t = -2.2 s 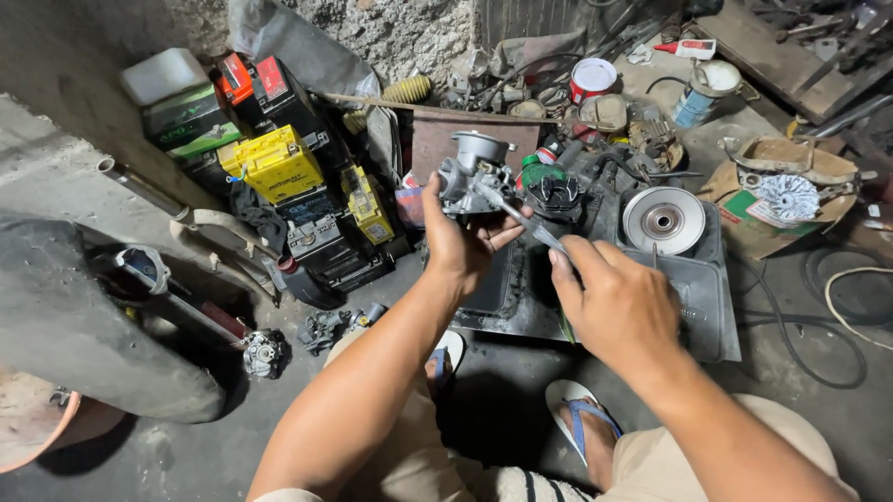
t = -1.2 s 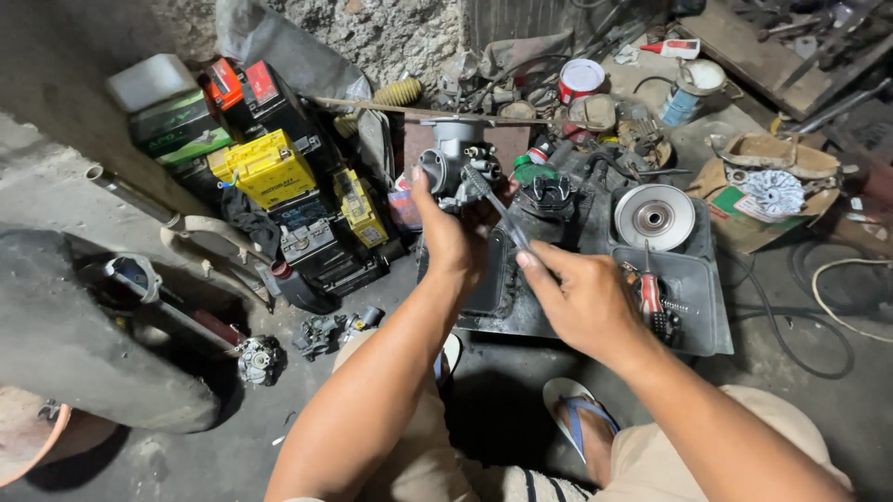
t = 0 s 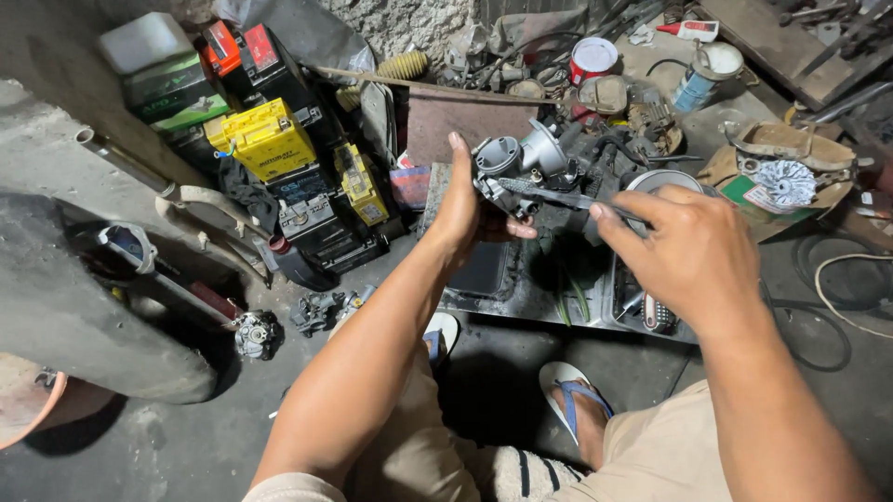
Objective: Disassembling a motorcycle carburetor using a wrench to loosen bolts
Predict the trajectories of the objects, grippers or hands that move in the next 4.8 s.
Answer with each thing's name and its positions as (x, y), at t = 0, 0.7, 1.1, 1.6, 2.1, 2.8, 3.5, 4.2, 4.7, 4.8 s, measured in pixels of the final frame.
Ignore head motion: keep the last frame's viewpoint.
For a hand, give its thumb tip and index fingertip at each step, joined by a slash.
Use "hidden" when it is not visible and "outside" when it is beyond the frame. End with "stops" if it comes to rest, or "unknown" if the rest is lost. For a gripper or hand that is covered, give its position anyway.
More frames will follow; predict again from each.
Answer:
silver metal carburetor: (516, 170) (521, 175) (519, 175) (523, 176) (518, 173) (520, 173) (520, 168) (494, 150) stops
small gray cleaning brush: (575, 202) (576, 200) (596, 191) (584, 201) (580, 205) (585, 209) (585, 201) (575, 201) (545, 205) (542, 206)
left hand: (451, 135)/(514, 155) (447, 142)/(526, 185) (449, 142)/(507, 187) (456, 141)/(482, 164) (455, 137)/(513, 167) (455, 140)/(513, 169) (449, 135)/(505, 151) (435, 147)/(498, 141) (447, 138)/(446, 138) (468, 152)/(450, 145)
right hand: (602, 214)/(615, 203) (606, 212)/(622, 203) (628, 203)/(641, 195) (604, 214)/(624, 202) (606, 221)/(620, 215) (613, 224)/(629, 217) (611, 211)/(622, 203) (602, 214)/(607, 202) (566, 229)/(571, 222) (556, 228)/(562, 221)

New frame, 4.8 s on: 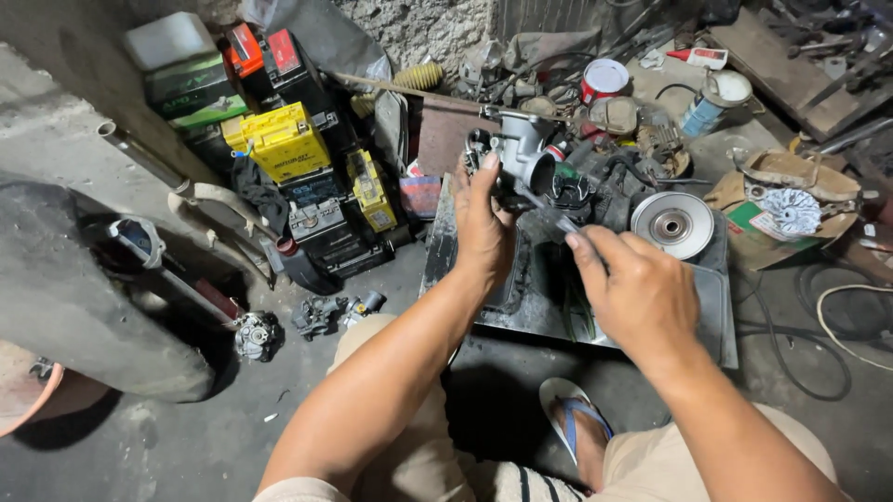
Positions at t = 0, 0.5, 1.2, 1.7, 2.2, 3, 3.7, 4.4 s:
silver metal carburetor: (512, 158) (499, 154) (500, 158) (489, 151) (495, 158) (518, 164) (519, 175) (516, 172)
small gray cleaning brush: (561, 220) (566, 224) (568, 223) (580, 224) (600, 211) (566, 224) (573, 222) (585, 216)
left hand: (491, 164)/(470, 156) (502, 158)/(461, 149) (524, 164)/(470, 147) (470, 144)/(486, 143) (442, 139)/(509, 152) (466, 152)/(466, 137) (461, 149)/(535, 166) (460, 150)/(546, 179)
right hand: (574, 243)/(580, 236) (582, 248)/(586, 245) (580, 244)/(589, 240) (600, 246)/(612, 245) (625, 234)/(627, 221) (591, 245)/(595, 226) (600, 238)/(601, 221) (615, 235)/(620, 216)

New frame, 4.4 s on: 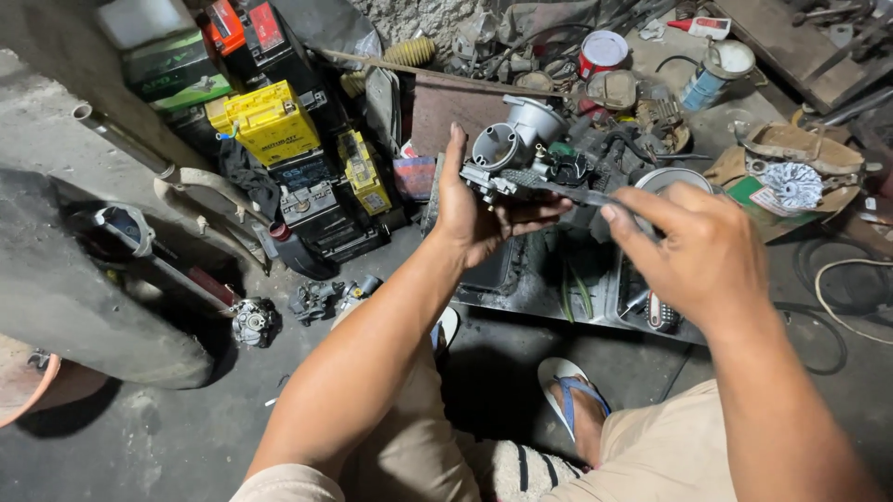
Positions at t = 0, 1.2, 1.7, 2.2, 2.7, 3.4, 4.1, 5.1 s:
silver metal carburetor: (512, 151) (513, 156) (518, 152) (508, 151) (507, 156) (511, 156) (530, 159) (533, 158)
small gray cleaning brush: (583, 195) (622, 191) (619, 184) (631, 170) (628, 176) (628, 179) (617, 176) (603, 190)
left hand: (452, 128)/(544, 157) (448, 131)/(560, 174) (460, 140)/(494, 142) (447, 133)/(545, 172) (446, 132)/(547, 173) (447, 135)/(546, 172) (489, 137)/(536, 153) (566, 197)/(497, 133)
right hand: (615, 215)/(619, 195) (653, 203)/(658, 200) (639, 200)/(659, 194) (661, 181)/(667, 182) (655, 190)/(660, 186) (651, 193)/(656, 187) (642, 191)/(648, 192) (624, 210)/(632, 203)

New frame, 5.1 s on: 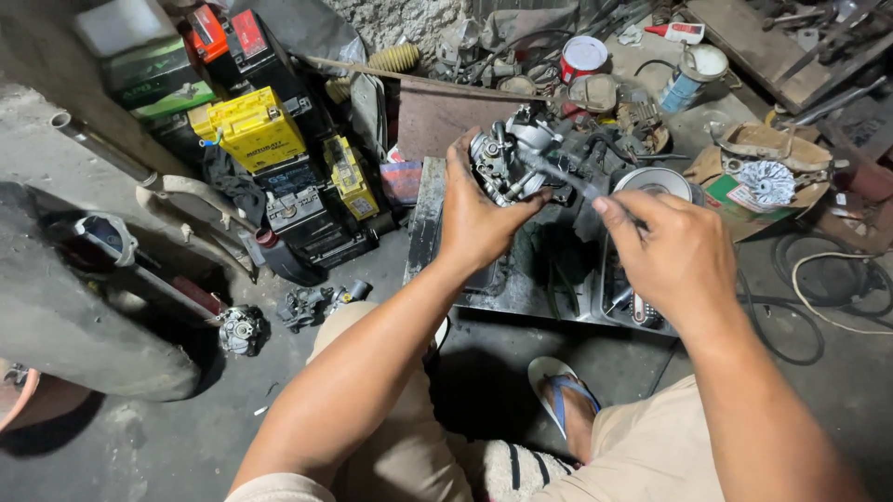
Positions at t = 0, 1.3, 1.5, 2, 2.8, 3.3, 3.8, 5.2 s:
silver metal carburetor: (513, 158) (493, 138) (506, 148) (480, 148) (479, 150) (490, 151) (513, 156) (510, 145)
small gray cleaning brush: (582, 187) (597, 168) (593, 165) (601, 157) (589, 165) (583, 160) (592, 161) (629, 162)
left hand: (546, 194)/(478, 133) (483, 140)/(501, 149) (483, 138)/(514, 152) (419, 140)/(515, 158) (423, 138)/(515, 163) (431, 144)/(528, 171) (455, 141)/(547, 169) (528, 192)/(472, 116)
right hand: (602, 205)/(610, 199) (620, 192)/(622, 186) (612, 184)/(611, 177) (625, 175)/(624, 172) (617, 177)/(616, 170) (604, 176)/(606, 169) (612, 178)/(616, 173) (650, 180)/(656, 183)

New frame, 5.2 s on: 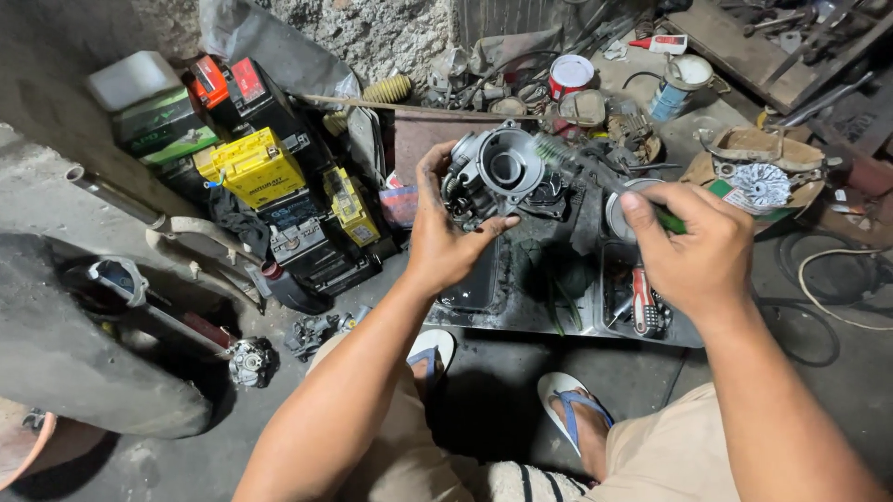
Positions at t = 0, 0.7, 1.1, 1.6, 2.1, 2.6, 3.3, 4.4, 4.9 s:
silver metal carburetor: (493, 172) (490, 180) (509, 183) (512, 195) (520, 211) (528, 232) (525, 238) (538, 256) (532, 243)
small gray cleaning brush: (608, 180) (582, 223) (593, 228) (650, 194) (596, 205) (580, 210) (573, 208) (582, 209) (584, 195)
left hand: (513, 215)/(454, 146) (483, 218)/(458, 154) (463, 223)/(479, 161) (498, 230)/(476, 167) (506, 236)/(509, 180) (514, 259)/(519, 194) (505, 267)/(510, 204) (528, 287)/(520, 216) (524, 290)/(515, 198)
right hand: (630, 196)/(637, 198) (604, 245)/(605, 242) (605, 247)/(616, 247) (680, 211)/(689, 236) (617, 215)/(628, 204) (594, 215)/(620, 198) (584, 211)/(615, 193) (598, 214)/(609, 201) (601, 193)/(614, 188)

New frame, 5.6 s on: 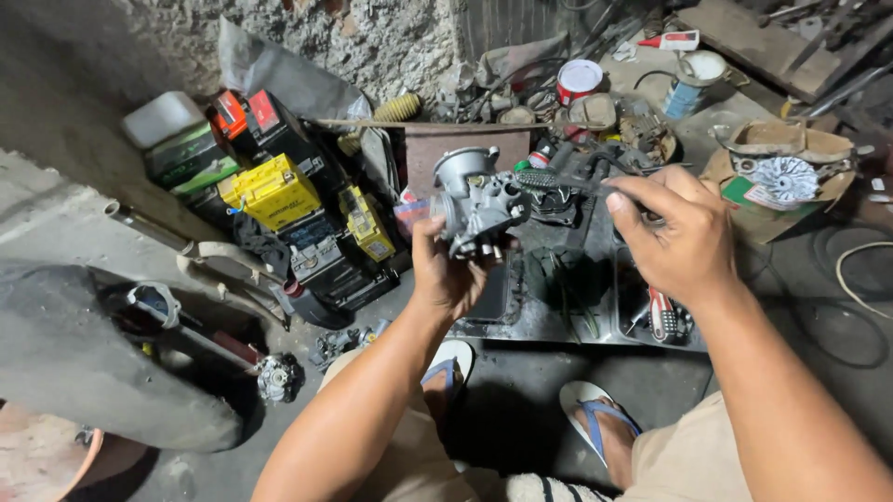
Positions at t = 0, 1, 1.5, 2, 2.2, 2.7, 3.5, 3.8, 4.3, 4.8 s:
silver metal carburetor: (476, 202) (460, 191) (466, 189) (469, 196) (470, 195) (492, 215) (488, 223) (494, 227) (500, 219) (498, 217)
small gray cleaning brush: (589, 188) (604, 176) (587, 189) (549, 226) (561, 224) (571, 210) (564, 219) (589, 219) (585, 200) (584, 213)
left hand: (443, 216)/(490, 203) (418, 195)/(478, 186) (420, 195)/(483, 185) (459, 210)/(449, 184) (451, 202)/(448, 179) (449, 195)/(490, 212) (452, 198)/(497, 206) (464, 202)/(494, 212) (493, 217)/(486, 176) (488, 214)/(477, 174)
right hand: (615, 196)/(611, 183) (632, 184)/(634, 170) (621, 197)/(614, 184) (573, 258)/(572, 242) (587, 251)/(580, 260) (596, 221)/(600, 216) (587, 228)/(593, 228) (611, 227)/(617, 226) (608, 215)/(612, 207) (602, 226)/(608, 219)

